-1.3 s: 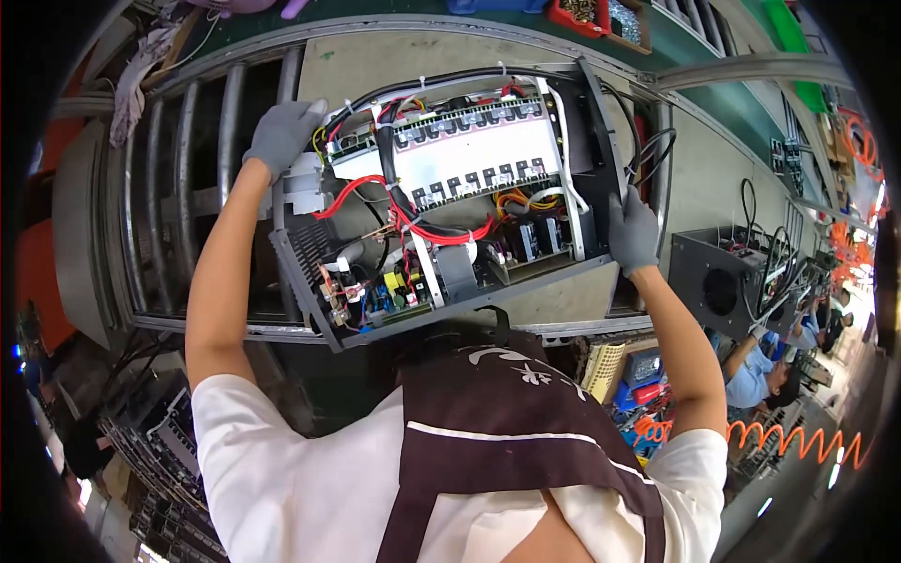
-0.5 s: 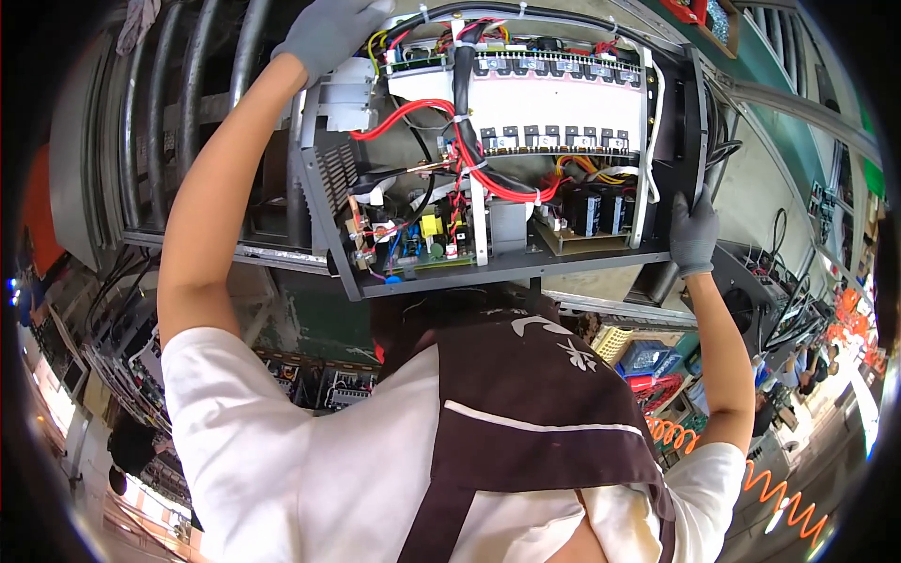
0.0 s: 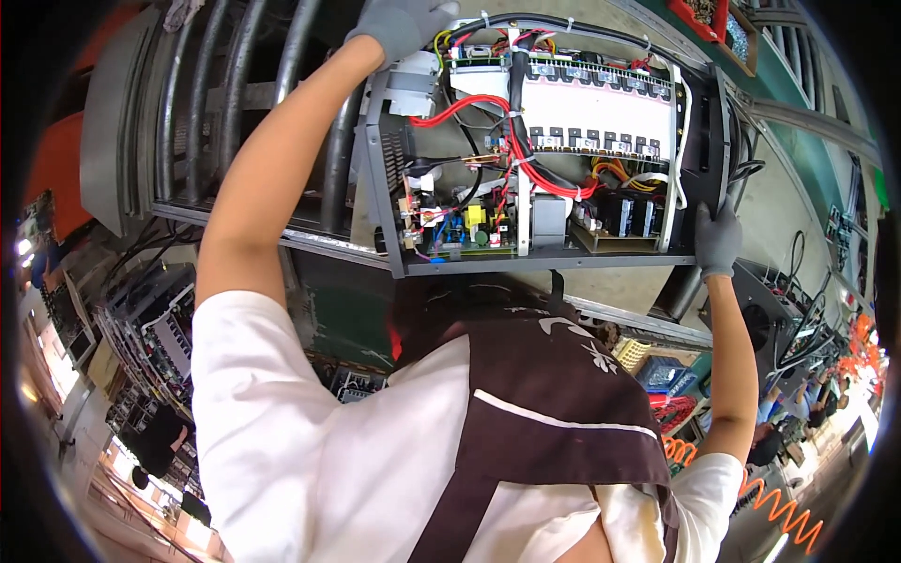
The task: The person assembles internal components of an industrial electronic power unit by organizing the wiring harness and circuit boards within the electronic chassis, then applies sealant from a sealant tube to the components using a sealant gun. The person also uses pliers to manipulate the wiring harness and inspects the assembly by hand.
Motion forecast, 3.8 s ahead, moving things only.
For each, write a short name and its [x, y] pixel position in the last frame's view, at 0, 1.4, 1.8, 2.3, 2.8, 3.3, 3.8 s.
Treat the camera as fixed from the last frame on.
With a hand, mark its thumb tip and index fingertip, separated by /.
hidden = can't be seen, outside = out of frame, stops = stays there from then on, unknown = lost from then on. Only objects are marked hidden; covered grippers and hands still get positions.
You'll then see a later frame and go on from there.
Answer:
open power unit chassis with circuit boards: [552, 152] [560, 141] [564, 145] [567, 146] [559, 121] [566, 135] [570, 135]
left hand: [448, 16]/[426, 24] [461, 12]/[422, 30] [460, 33]/[418, 41] [455, 48]/[408, 53] [448, 198]/[453, 161] [450, 203]/[443, 152] [447, 188]/[437, 158]
right hand: [705, 202]/[716, 188] [684, 224]/[692, 223] stops

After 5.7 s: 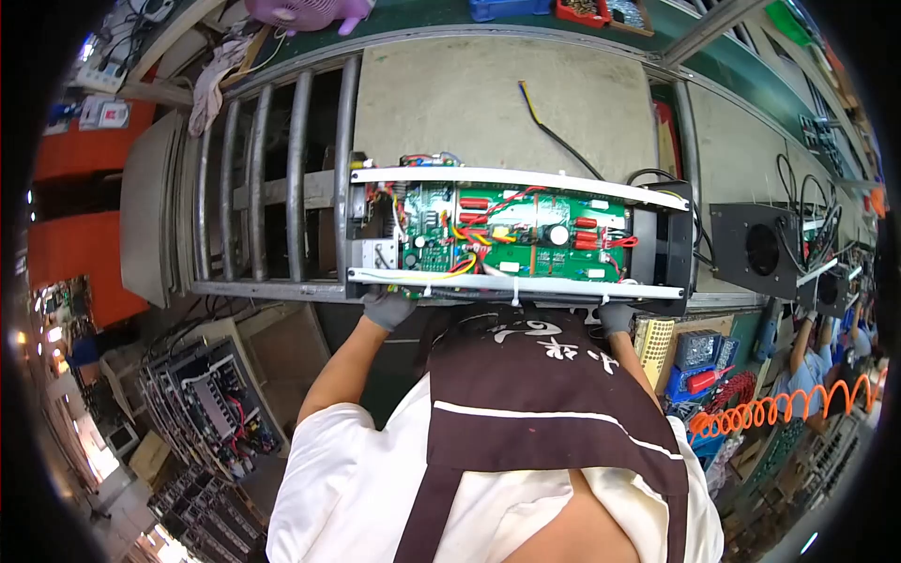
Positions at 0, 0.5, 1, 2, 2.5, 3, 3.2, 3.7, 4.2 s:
open power unit chassis with circuit boards: [518, 234] [466, 237] [402, 223] [359, 221] [359, 221] [359, 221] [359, 221] [331, 209] [332, 183]
black power cord: [656, 177] [656, 177] [656, 177] [648, 289] [584, 354] [510, 267] [522, 247] hidden hidden
grey conveyor pallet board: [507, 149] [507, 149] [507, 149] [507, 149] [507, 149] [507, 149] [507, 149] [351, 216] [346, 193]
left hand: [403, 285]/[407, 265] [393, 291]/[389, 267] [358, 292]/[330, 280] [415, 363]/[408, 360] [437, 353]/[434, 351] [357, 340]/[356, 336] [253, 319]/[240, 317] [226, 301]/[232, 295] [189, 213]/[206, 217]
right hand: [598, 296]/[606, 289] [571, 290]/[579, 275] [580, 300]/[582, 291] [568, 271]/[565, 275] [605, 250]/[582, 227] [525, 215]/[526, 183] [546, 184]/[540, 174] [506, 129]/[508, 122] [423, 259]/[418, 253]

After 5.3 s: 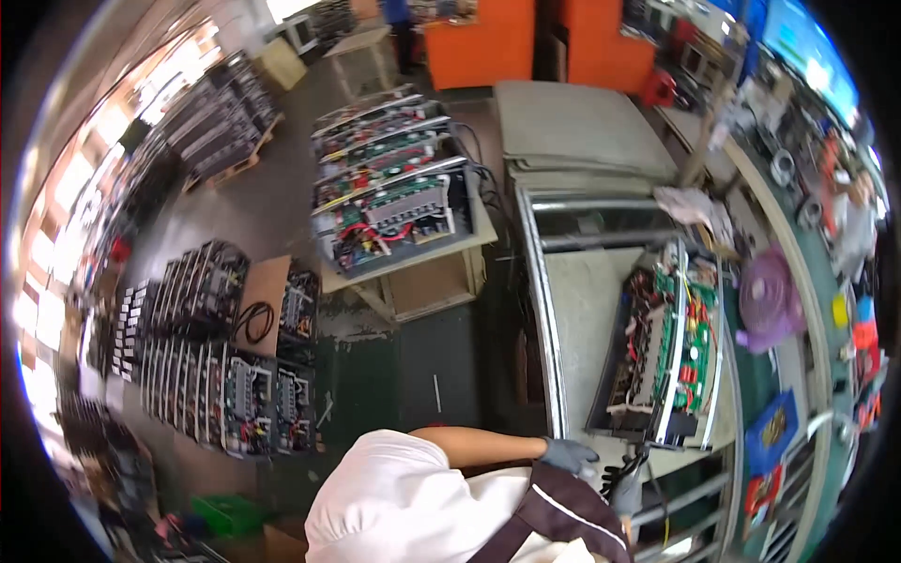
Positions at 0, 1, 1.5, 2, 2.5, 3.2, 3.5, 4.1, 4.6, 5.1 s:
open power unit chassis with circuit boards: [667, 352] [667, 352] [667, 352] [688, 357] [705, 333] [711, 334] [707, 327] [727, 322] stops
black power cord: [625, 479] [714, 442] [706, 459] [682, 471] [688, 438] [684, 457] [648, 470] [711, 468] stops
strip of barcode labels: hidden [824, 407] [824, 407] [824, 407] [824, 407] [824, 407] [824, 407] [824, 407] hidden [840, 445]
left hand: [590, 475]/[596, 459] [643, 437]/[647, 444] [580, 284]/[583, 276] [654, 248]/[659, 257] [713, 232]/[718, 234] [698, 239]/[705, 231] [696, 231]/[700, 223] [763, 291]/[765, 283] [866, 386]/[866, 384] [845, 441]/[844, 445]
right hand: [630, 464]/[623, 457] [735, 432]/[724, 431] [725, 447]/[727, 447] [710, 472]/[709, 469] [694, 459]/[691, 457] [702, 464]/[697, 460] [648, 472]/[643, 463] [822, 469]/[826, 469] unknown

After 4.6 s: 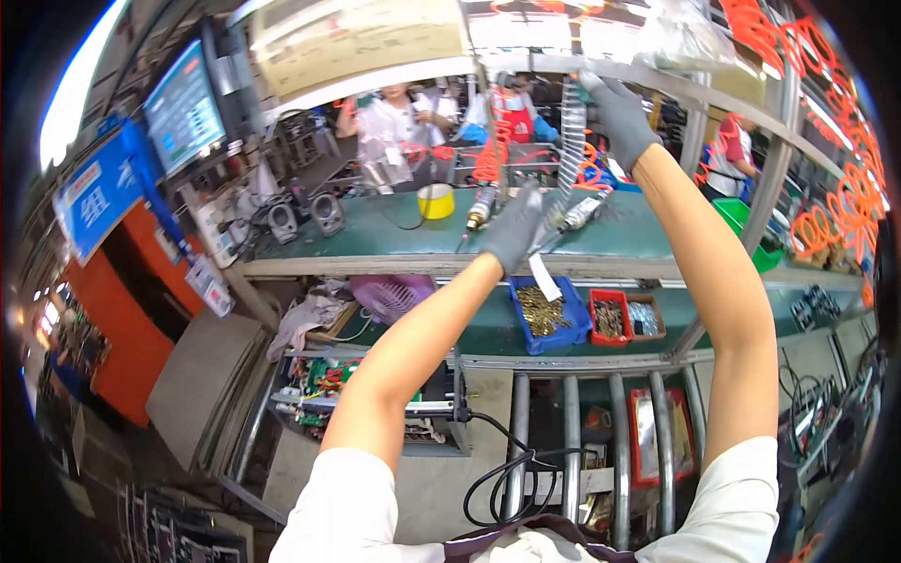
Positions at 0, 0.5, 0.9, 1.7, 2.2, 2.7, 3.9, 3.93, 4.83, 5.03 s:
strip of barcode labels: [566, 183] [598, 235] [576, 196] [565, 263] [545, 340] [542, 338] [553, 311] [554, 312] [518, 286] [517, 286]
left hand: [531, 198]/[534, 191] [583, 256]/[592, 250] [589, 244]/[579, 231] [558, 296]/[571, 298] [544, 351]/[556, 352] [519, 340]/[528, 339] [520, 311]/[522, 309] [520, 311]/[523, 310] [499, 283]/[501, 282] [495, 278]/[495, 279]
right hand: [581, 73]/[575, 80] [591, 65]/[581, 83] [590, 63]/[581, 80] [587, 103]/[591, 126] [554, 306]/[541, 311] [559, 305]/[553, 302] [549, 299]/[549, 303] [550, 299]/[549, 303] [518, 277]/[520, 278] [516, 273]/[519, 277]

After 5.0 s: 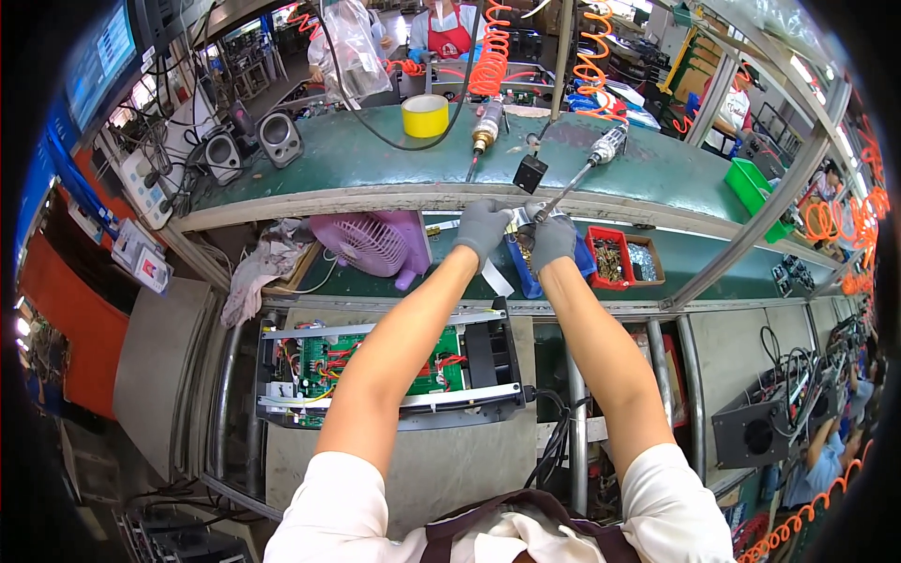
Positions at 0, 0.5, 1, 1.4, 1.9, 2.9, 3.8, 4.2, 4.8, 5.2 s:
strip of barcode labels: [518, 218] [489, 204] [536, 240] [544, 240] [547, 244] [511, 236] [493, 214] [503, 217] [544, 244] [531, 255]
left hand: [507, 211]/[504, 212] [507, 215]/[496, 213] [522, 229]/[519, 227] [526, 231]/[526, 229] [530, 235]/[529, 233] [516, 220]/[516, 221] [492, 204]/[489, 208] [500, 209]/[492, 215] [537, 236]/[538, 235] [531, 248]/[530, 247]
right hand: [530, 206]/[534, 210] [521, 213]/[523, 207] [538, 219]/[524, 219] [546, 224]/[533, 224] [541, 233]/[534, 229] [541, 215]/[537, 217] [508, 208]/[506, 210] [520, 213]/[519, 217] [554, 229]/[554, 230] [549, 241]/[549, 243]

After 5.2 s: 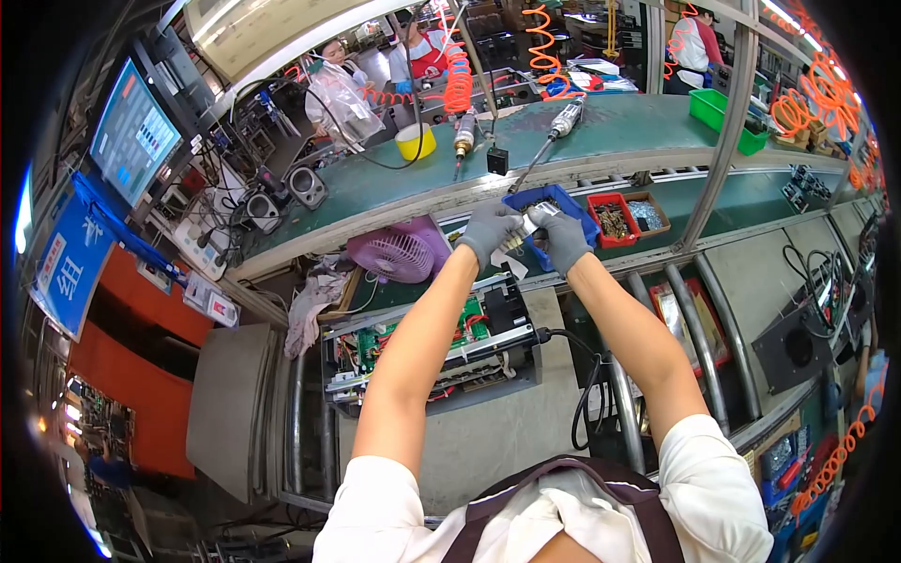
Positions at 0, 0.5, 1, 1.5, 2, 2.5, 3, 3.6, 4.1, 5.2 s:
strip of barcode labels: [524, 225] [520, 235] [543, 230] [545, 238] [531, 220] [487, 209] [529, 217] [610, 316] [613, 464] [625, 468]
left hand: [521, 219]/[522, 220] [520, 222]/[521, 220] [539, 225]/[536, 222] [538, 230]/[534, 224] [522, 217]/[521, 217] [479, 207]/[477, 210] [517, 206]/[520, 211] [603, 312]/[605, 309] [599, 462]/[597, 457] [611, 468]/[609, 468]
right hand: [534, 210]/[535, 212] [538, 210]/[538, 213] [551, 212]/[546, 214] [548, 215]/[542, 214] [537, 206]/[541, 211] [509, 223]/[512, 219] [536, 202]/[538, 207] [620, 308]/[618, 298] [612, 462]/[615, 459] [623, 466]/[624, 465]

